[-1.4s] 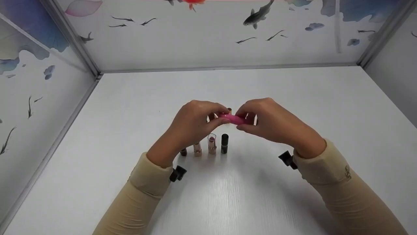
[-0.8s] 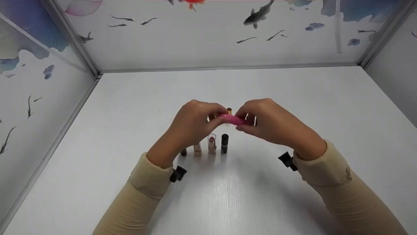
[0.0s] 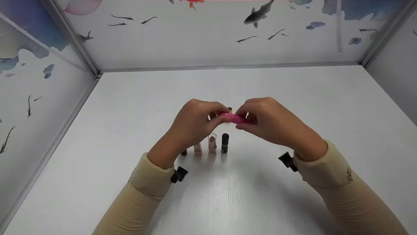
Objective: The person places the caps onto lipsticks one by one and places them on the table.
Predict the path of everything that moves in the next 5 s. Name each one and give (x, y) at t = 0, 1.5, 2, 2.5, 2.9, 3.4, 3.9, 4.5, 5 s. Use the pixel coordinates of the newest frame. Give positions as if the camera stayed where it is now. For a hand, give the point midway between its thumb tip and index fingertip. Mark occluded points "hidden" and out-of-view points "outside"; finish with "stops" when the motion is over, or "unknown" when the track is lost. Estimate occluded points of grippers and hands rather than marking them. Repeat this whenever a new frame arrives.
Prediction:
pink lipstick: (233, 118) (238, 112) (243, 110) (248, 117) (249, 127) (246, 134) (244, 137) (238, 143) (237, 144)
left hand: (234, 119) (213, 100) (197, 97) unknown
right hand: (239, 126) (239, 120) (244, 118) (251, 125) (252, 133) (249, 139) (247, 142) (240, 148) (239, 149)

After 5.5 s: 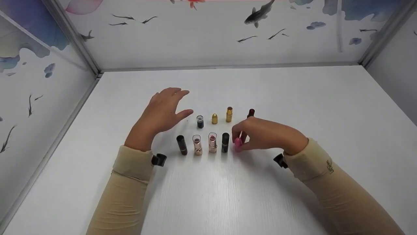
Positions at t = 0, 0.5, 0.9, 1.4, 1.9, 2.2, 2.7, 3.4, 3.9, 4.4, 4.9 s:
clear and black lipstick cap: (200, 121) (200, 121) (200, 121) (201, 124) (187, 117) (178, 97) (181, 91) (183, 91) (184, 91) (189, 90) (197, 93)
red lipstick in black tube: (251, 114) (251, 114) (251, 114) (251, 114) (251, 114) (251, 114) (252, 118) (252, 119) (258, 111) (258, 102) (248, 106)
left hand: (193, 103) (200, 117) (202, 118) (206, 125) (193, 116) (183, 98) (184, 90) (186, 91) (186, 90) (190, 91) (199, 95)
right hand: (240, 149) (237, 148) (259, 111) (258, 108) (258, 109) (257, 114) (255, 119) (252, 124) (259, 116) (260, 109) (251, 111)

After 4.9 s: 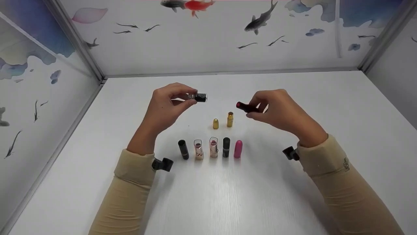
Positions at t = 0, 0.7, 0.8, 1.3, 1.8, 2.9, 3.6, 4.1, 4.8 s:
clear and black lipstick cap: (198, 97) (218, 108) (218, 109) (222, 112) (225, 114) stops
red lipstick in black tube: (247, 108) (238, 113) (238, 113) (240, 115) (241, 117) (241, 117) (241, 118) (241, 119) (238, 120)
left hand: (200, 99) (218, 110) (219, 110) (223, 113) (225, 115) (226, 117) (226, 117) (229, 118) (230, 117)
right hand: (251, 115) (243, 120) (243, 121) (241, 122) (239, 123) (237, 124) (237, 124) (236, 124) (231, 125)

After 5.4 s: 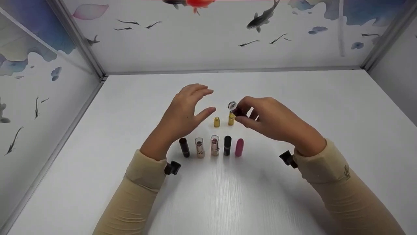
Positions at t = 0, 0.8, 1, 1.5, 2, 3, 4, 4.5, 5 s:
clear and black lipstick cap: (233, 107) (242, 109) (246, 112) (252, 120) (255, 132) (254, 139) (255, 143) stops
red lipstick in black tube: (239, 114) (246, 116) (250, 119) (258, 129) (260, 140) (251, 149) (253, 151) stops
right hand: (239, 119) (246, 120) (249, 122) (256, 131) (259, 139) (256, 146) (255, 152) (255, 123) (247, 117)

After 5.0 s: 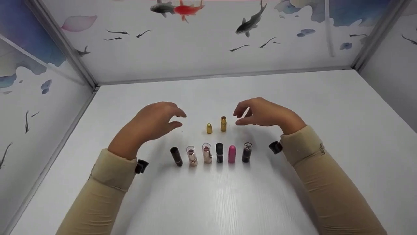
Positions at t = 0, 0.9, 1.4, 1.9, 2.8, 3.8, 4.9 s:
gold lipstick cap: (209, 129) (209, 127) (203, 130) (187, 124) (171, 106) (204, 127) (220, 137)
gold lipstick tube: (223, 124) (223, 123) (225, 124) (235, 119) (267, 117) (249, 129) (242, 138)
left hand: (187, 125) (214, 129) (207, 133) (192, 126) (177, 109) (209, 130) (224, 141)
right hand: (239, 122) (226, 126) (225, 129) (238, 124) (269, 125) (253, 135) (242, 144)

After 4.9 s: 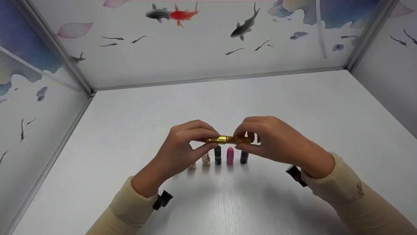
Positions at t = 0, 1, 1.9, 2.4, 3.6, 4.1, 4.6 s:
gold lipstick cap: (218, 140) (221, 146) (221, 147) (222, 148) (244, 120) (251, 113) (263, 116)
gold lipstick tube: (240, 140) (239, 147) (239, 147) (238, 148) (253, 126) (259, 119) (269, 122)
left hand: (222, 144) (227, 149) (227, 150) (229, 151) (187, 112) (176, 113) unknown
right hand: (240, 146) (234, 150) (234, 152) (231, 152) (248, 130) (256, 124) (268, 127)

